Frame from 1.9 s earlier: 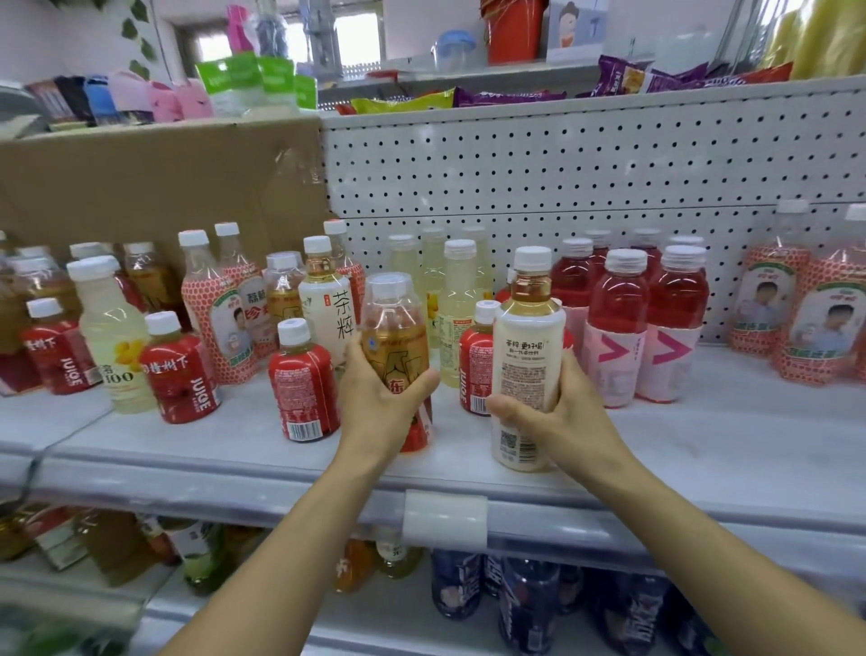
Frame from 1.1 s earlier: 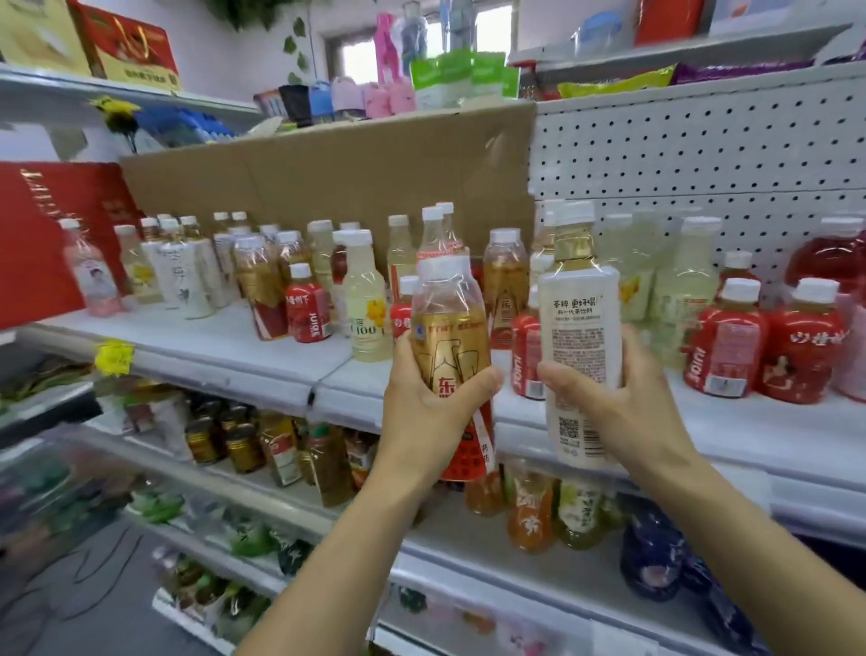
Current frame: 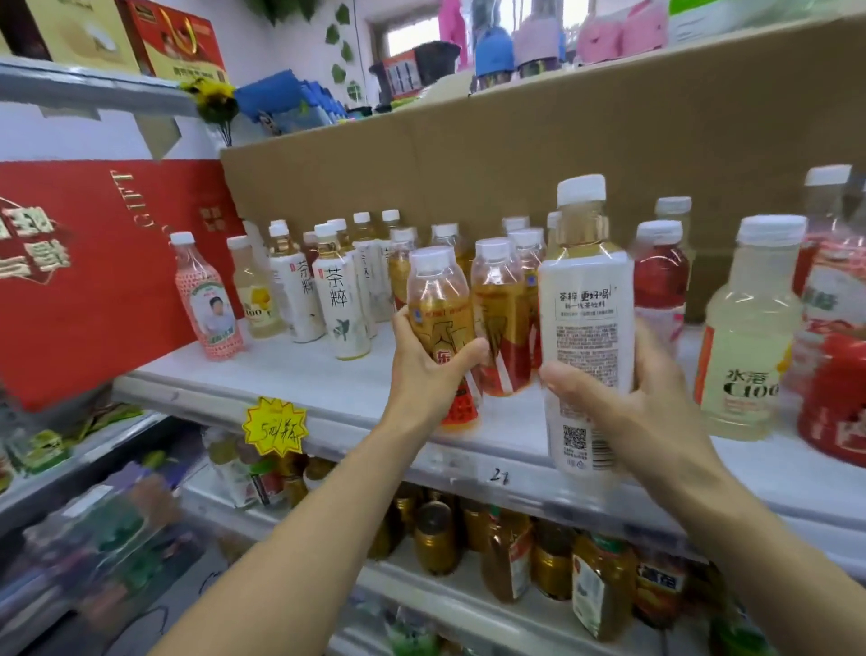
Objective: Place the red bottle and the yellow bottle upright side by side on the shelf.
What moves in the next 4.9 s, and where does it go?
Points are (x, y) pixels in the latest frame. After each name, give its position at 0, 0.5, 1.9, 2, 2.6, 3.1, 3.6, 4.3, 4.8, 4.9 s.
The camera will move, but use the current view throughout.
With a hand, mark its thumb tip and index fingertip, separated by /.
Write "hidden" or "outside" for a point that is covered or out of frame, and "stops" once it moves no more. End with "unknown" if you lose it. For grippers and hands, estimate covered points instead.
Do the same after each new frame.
amber energy drink bottle: (444, 338) (423, 324) (423, 324) (423, 324) (405, 306) (460, 273) (459, 265) stops
white-label tea bottle: (587, 331) (422, 296) (357, 300) stops
amber energy drink bottle: (402, 268) (402, 268) (402, 268) (402, 268) (402, 284) (410, 288) (428, 288) (451, 288) (456, 289) (464, 287)
left hand: (487, 342)/(432, 302) (414, 377)/(396, 314) (321, 293)/(281, 241) (320, 274)/(286, 220) (415, 231)/(425, 210) (409, 244)/(426, 238) (429, 242)/(445, 241) (458, 246)/(470, 216) (465, 278)/(444, 261) (470, 276)/(453, 262)
right hand: (550, 374)/(572, 320) (374, 324)/(418, 284) (326, 307)/(352, 249) (325, 276)/(334, 232) (411, 276)/(416, 261) (467, 250)/(480, 236) (548, 232)/(543, 231) (535, 201)/(530, 196) (477, 293)/(487, 233) (474, 287)/(487, 226)

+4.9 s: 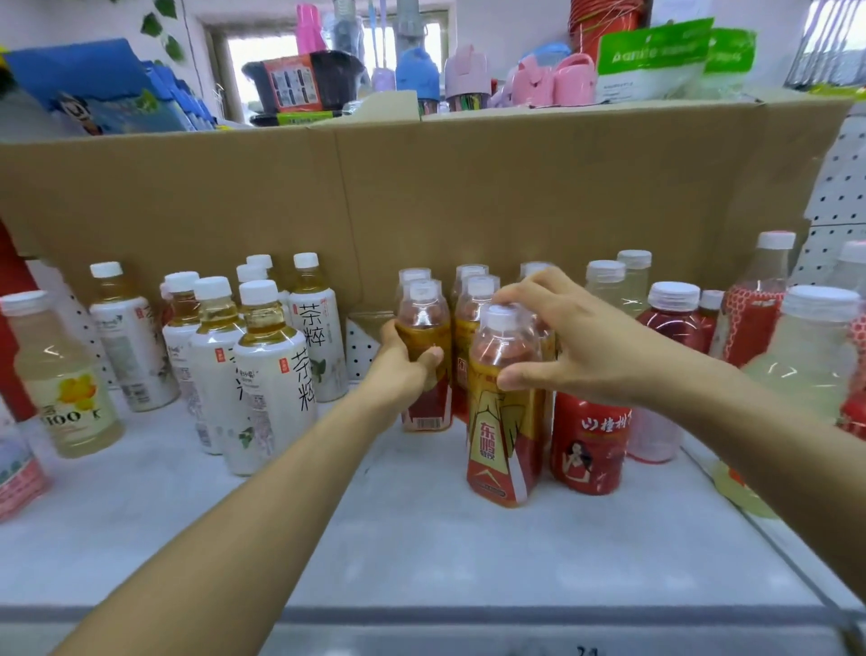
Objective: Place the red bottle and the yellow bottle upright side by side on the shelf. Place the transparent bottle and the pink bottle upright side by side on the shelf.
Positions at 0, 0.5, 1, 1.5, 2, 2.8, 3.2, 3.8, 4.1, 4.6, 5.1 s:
small red juice bottle: (590, 436) (590, 436) (616, 469) outside outside outside outside stops
pink patterned lychee soda bottle: hidden (858, 334) (858, 334) (858, 334) (858, 334) (858, 334) (858, 334) (858, 334) (858, 334) (822, 353) (783, 338)
pink patterned lychee soda bottle: hidden (763, 289) (763, 289) (763, 289) (763, 289) (763, 289) (763, 289) (763, 289) (763, 289) (763, 289) (779, 325)
left hand: (438, 342)/(405, 322) (556, 449)/(467, 347) (554, 430)/(505, 348) outside outside/(845, 371) outside outside outside outside/(858, 213) (809, 277)/(786, 270) (774, 258)/(748, 272)
right hand: (492, 375)/(487, 287) (566, 390)/(594, 314) (600, 428)/(598, 396) outside outside outside outside outside outside (824, 255)/(796, 242) (770, 254)/(756, 255)

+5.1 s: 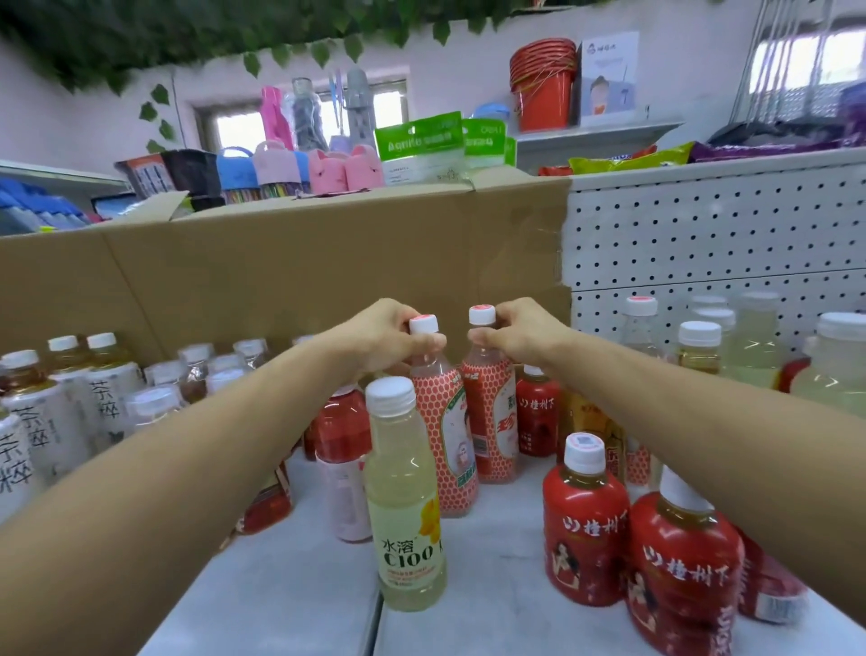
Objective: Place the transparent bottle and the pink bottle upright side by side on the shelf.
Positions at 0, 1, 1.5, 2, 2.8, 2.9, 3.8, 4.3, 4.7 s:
pink patterned lychee soda bottle: (442, 419) (543, 279) outside outside outside outside outside outside hidden
pink patterned lychee soda bottle: (490, 399) (731, 287) outside hidden outside outside outside hidden hidden
left hand: (446, 339)/(435, 351) (522, 67)/(532, 104) outside outside outside outside outside outside outside
right hand: (469, 331)/(474, 330) (717, 74)/(688, 144) outside outside outside outside outside outside outside

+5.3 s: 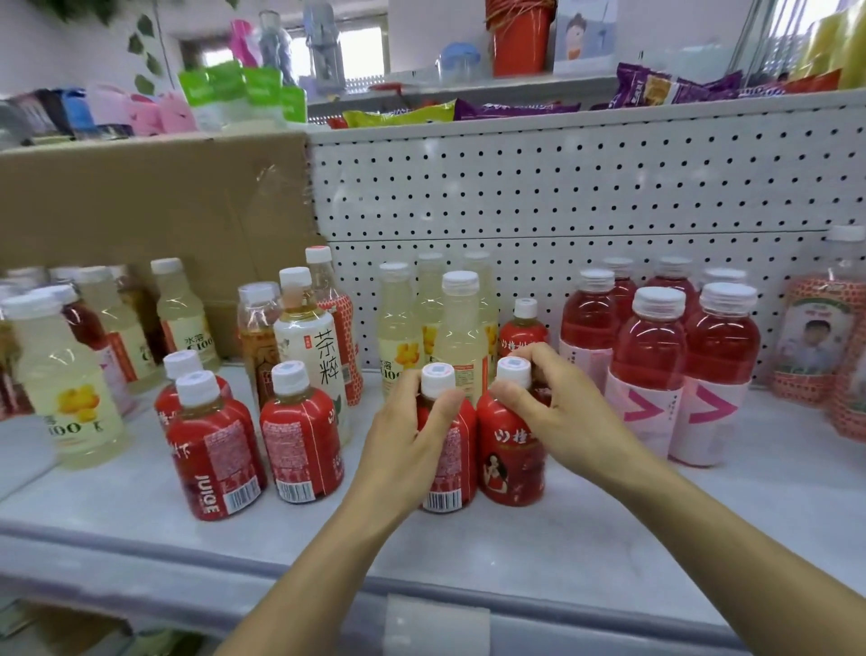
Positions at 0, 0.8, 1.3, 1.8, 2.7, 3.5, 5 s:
small red juice bottle: (444, 440) (422, 448) (422, 447) (424, 447) (80, 464) (217, 389) (232, 330)
small red juice bottle: (511, 436) (496, 438) (496, 438) (497, 446) (203, 455) (48, 461) (153, 422)
left hand: (457, 385)/(455, 377) (462, 379)/(452, 348) (453, 396)/(446, 370) (446, 388)/(445, 379) outside/(52, 381) (175, 334)/(197, 321) (152, 439)/(144, 352)
right hand: (491, 382)/(498, 370) (442, 298)/(454, 278) (451, 307)/(454, 272) (449, 363)/(458, 374) (136, 369)/(206, 375) outside/(57, 388) (135, 408)/(140, 334)

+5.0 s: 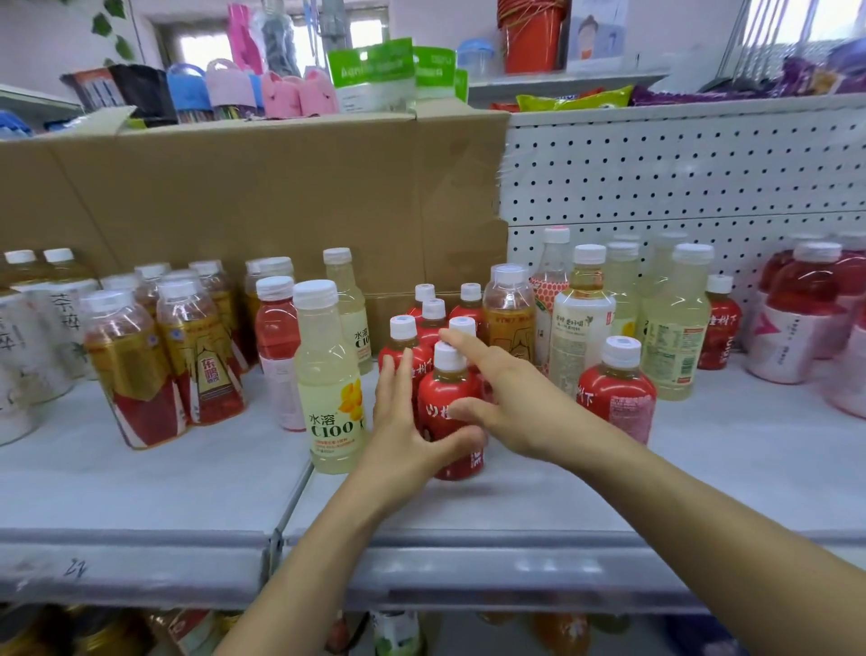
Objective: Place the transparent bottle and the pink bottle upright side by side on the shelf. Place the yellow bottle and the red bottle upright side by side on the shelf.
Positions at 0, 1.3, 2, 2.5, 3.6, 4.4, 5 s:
small red juice bottle: (617, 395) (617, 395) (617, 395) (511, 408) (463, 396) stops
small red juice bottle: (451, 413) (422, 396) stops
small red juice bottle: (717, 325) (717, 325) (723, 333) (714, 417) (519, 416) (511, 417) (505, 418)
pale yellow C100 bottle: (329, 379) (329, 379) (329, 379) (329, 379) (330, 376) (552, 402) (793, 350)
left hand: (489, 426)/(407, 341) (709, 419)/(695, 337) (719, 375)/(691, 341) (550, 422)/(525, 341) (376, 406)/(323, 365) (589, 478)/(527, 385) (723, 366)/(591, 322)
right hand: (449, 397)/(437, 320) (744, 339)/(733, 329) (724, 298)/(711, 296) (695, 354)/(689, 351) (482, 431)/(515, 361) (515, 431)/(537, 352) (753, 344)/(783, 321)

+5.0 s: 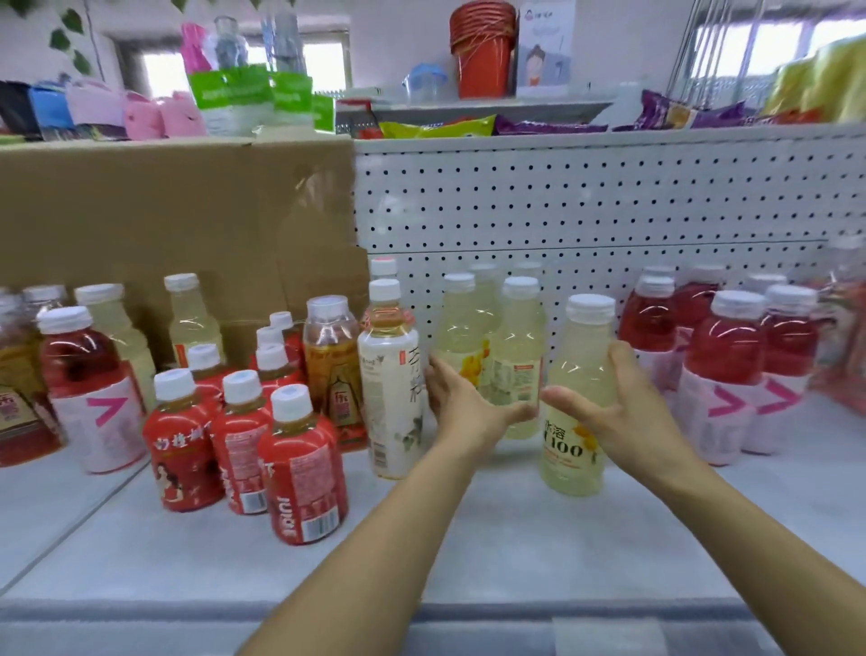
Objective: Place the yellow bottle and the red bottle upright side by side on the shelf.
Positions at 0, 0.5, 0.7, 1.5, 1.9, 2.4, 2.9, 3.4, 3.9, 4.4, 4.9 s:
pale yellow C100 bottle: (579, 396) (575, 371) (574, 371) (576, 362) stops
white-label tea bottle: (391, 381) (391, 381) (391, 381) (399, 419) (387, 427) (385, 426) (442, 426) (718, 432) (845, 428) (846, 437) (332, 584)
pink patterned lychee soda bottle: (383, 273) (383, 273) (383, 273) (383, 273) (394, 322) (406, 338) (586, 423) outside outside outside hidden
left hand: (543, 408)/(431, 356) (525, 422)/(459, 357) (534, 424)/(496, 359) (442, 413)/(379, 366) (435, 418)/(372, 371) (432, 424)/(371, 373) (492, 458)/(432, 407) (776, 482)/(707, 415) outside/(816, 402) outside/(795, 424) outside/(336, 536)
right hand: (537, 390)/(579, 364) (542, 367)/(571, 335) (541, 375)/(581, 328) (393, 338)/(414, 304) (398, 364)/(412, 334) (380, 382)/(404, 353) (543, 462)/(564, 404) outside outside outside/(811, 401) outside/(295, 530)

